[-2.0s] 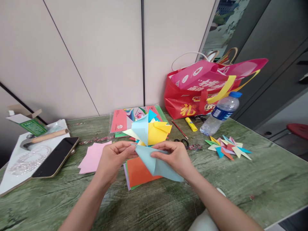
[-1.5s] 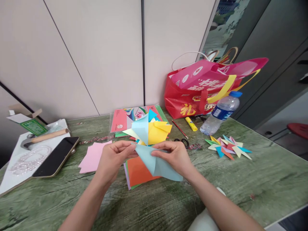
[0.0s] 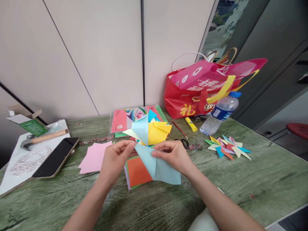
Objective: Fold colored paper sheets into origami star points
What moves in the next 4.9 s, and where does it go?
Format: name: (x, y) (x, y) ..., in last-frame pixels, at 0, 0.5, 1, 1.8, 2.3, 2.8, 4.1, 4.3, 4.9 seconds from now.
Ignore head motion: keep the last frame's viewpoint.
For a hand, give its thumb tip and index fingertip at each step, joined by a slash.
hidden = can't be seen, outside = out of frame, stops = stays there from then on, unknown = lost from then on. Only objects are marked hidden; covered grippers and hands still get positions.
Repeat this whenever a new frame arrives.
light blue paper sheet: (158, 167) (157, 167) (156, 164) (156, 161) (157, 160) (154, 157) (132, 183) (142, 165) (146, 162)
left hand: (139, 144)/(140, 145) (147, 150)/(147, 158) (152, 153)/(152, 166) (154, 154)/(153, 167) (155, 154)/(155, 165) (148, 150)/(144, 164) (141, 158)/(127, 168) (141, 150)/(134, 163) (142, 147)/(136, 160)
right hand: (151, 155)/(152, 151) (150, 155)/(152, 152) (152, 151)/(154, 148) (154, 146)/(157, 143) (157, 143)/(158, 141) (155, 144)/(158, 136) (165, 138)/(163, 140) (157, 140)/(155, 143) (154, 143)/(153, 140)

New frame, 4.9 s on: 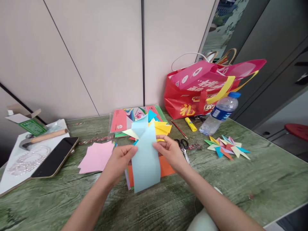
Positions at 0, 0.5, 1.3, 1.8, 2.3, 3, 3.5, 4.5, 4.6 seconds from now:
light blue paper sheet: (146, 162) (128, 138) (138, 138) (140, 150) (144, 178) (149, 170) (151, 170) stops
left hand: (142, 147)/(136, 160) (116, 137)/(117, 138) (134, 155)/(137, 136) (133, 153)/(137, 150) (150, 162)/(149, 169) (154, 161)/(150, 169) (154, 158)/(149, 171) (155, 158)/(153, 164) (156, 158)/(154, 163)
right hand: (153, 143)/(152, 140) (156, 151)/(147, 148) (162, 139)/(165, 142) (161, 139)/(164, 139) (150, 154)/(154, 133) (151, 151)/(154, 136) (151, 151)/(154, 137) stops

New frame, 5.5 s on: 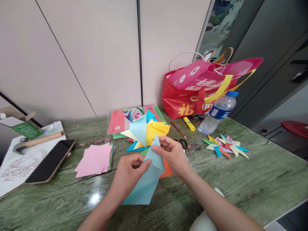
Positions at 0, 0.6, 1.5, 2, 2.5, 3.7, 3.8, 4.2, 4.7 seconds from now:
right hand: (153, 148)/(153, 142) (156, 144)/(160, 141) (156, 143)/(157, 139) (159, 140)/(158, 139) (158, 140)/(157, 140) (160, 137)/(158, 140) (160, 137)/(158, 140) (157, 138)/(156, 142) (156, 140)/(156, 142)

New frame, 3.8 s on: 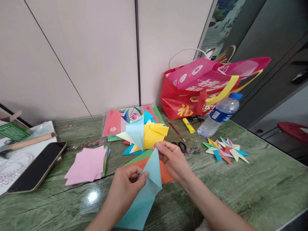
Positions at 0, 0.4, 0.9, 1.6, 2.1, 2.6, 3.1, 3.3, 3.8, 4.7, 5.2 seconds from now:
light blue paper sheet: (146, 191) (146, 193) (146, 194) (146, 194) (143, 188) (137, 181) (138, 174) (140, 176) (140, 181) (149, 192) (154, 199)
left hand: (150, 172)/(146, 183) (152, 171)/(147, 183) (152, 173)/(146, 184) (153, 173)/(149, 182) (147, 168)/(143, 176) (141, 163)/(136, 171) (139, 160)/(136, 167) (141, 163)/(140, 159) (141, 162)/(143, 162) (151, 170)/(149, 178) (159, 176)/(155, 186)
right hand: (158, 144)/(156, 147) (155, 145)/(153, 149) (154, 147)/(154, 149) (155, 146)/(154, 147) (148, 160)/(151, 154) (147, 166)/(153, 156) (149, 159)/(148, 156) (149, 160)/(149, 157) (147, 164)/(148, 163) (147, 155)/(148, 158) (153, 149)/(154, 160)

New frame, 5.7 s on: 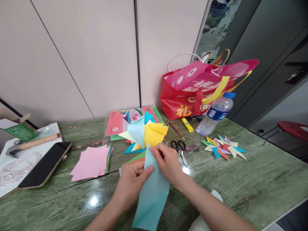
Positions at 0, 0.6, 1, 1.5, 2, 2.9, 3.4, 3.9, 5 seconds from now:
light blue paper sheet: (153, 189) (155, 193) (153, 193) (147, 185) (131, 174) (141, 144) (139, 133) (139, 136) (139, 136)
orange paper sheet: (135, 164) (135, 164) (135, 164) (135, 164) (135, 164) (135, 164) (135, 164) (135, 164) (149, 183)
left hand: (159, 168)/(155, 177) (162, 171)/(157, 182) (159, 169)/(154, 179) (146, 157)/(143, 155) (123, 143)/(119, 148) unknown
right hand: (151, 148)/(155, 158) (153, 147)/(157, 158) (154, 145)/(153, 155) (146, 156)/(147, 162) (147, 159)/(148, 163) (156, 142)/(157, 141) (151, 148)/(150, 135) (144, 185)/(138, 164) (149, 173)/(139, 170)

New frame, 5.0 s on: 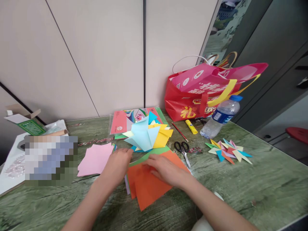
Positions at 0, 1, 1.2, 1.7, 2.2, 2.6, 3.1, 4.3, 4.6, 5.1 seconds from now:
orange paper sheet: (155, 180) (140, 148) (127, 139) (136, 138) (125, 167) (144, 187) (147, 182) (150, 181) (152, 184) (152, 187)
left hand: (130, 156)/(133, 159) (137, 145)/(139, 143) (122, 139)/(123, 137) (135, 145)/(135, 138) unknown
right hand: (153, 172)/(142, 168) (158, 144)/(153, 147) (155, 154)/(144, 154) (157, 145)/(158, 148) (154, 150)/(157, 141) (153, 153)/(155, 142) (151, 155)/(151, 147) (154, 151)/(152, 146) (157, 145)/(156, 147) (159, 144)/(156, 144)

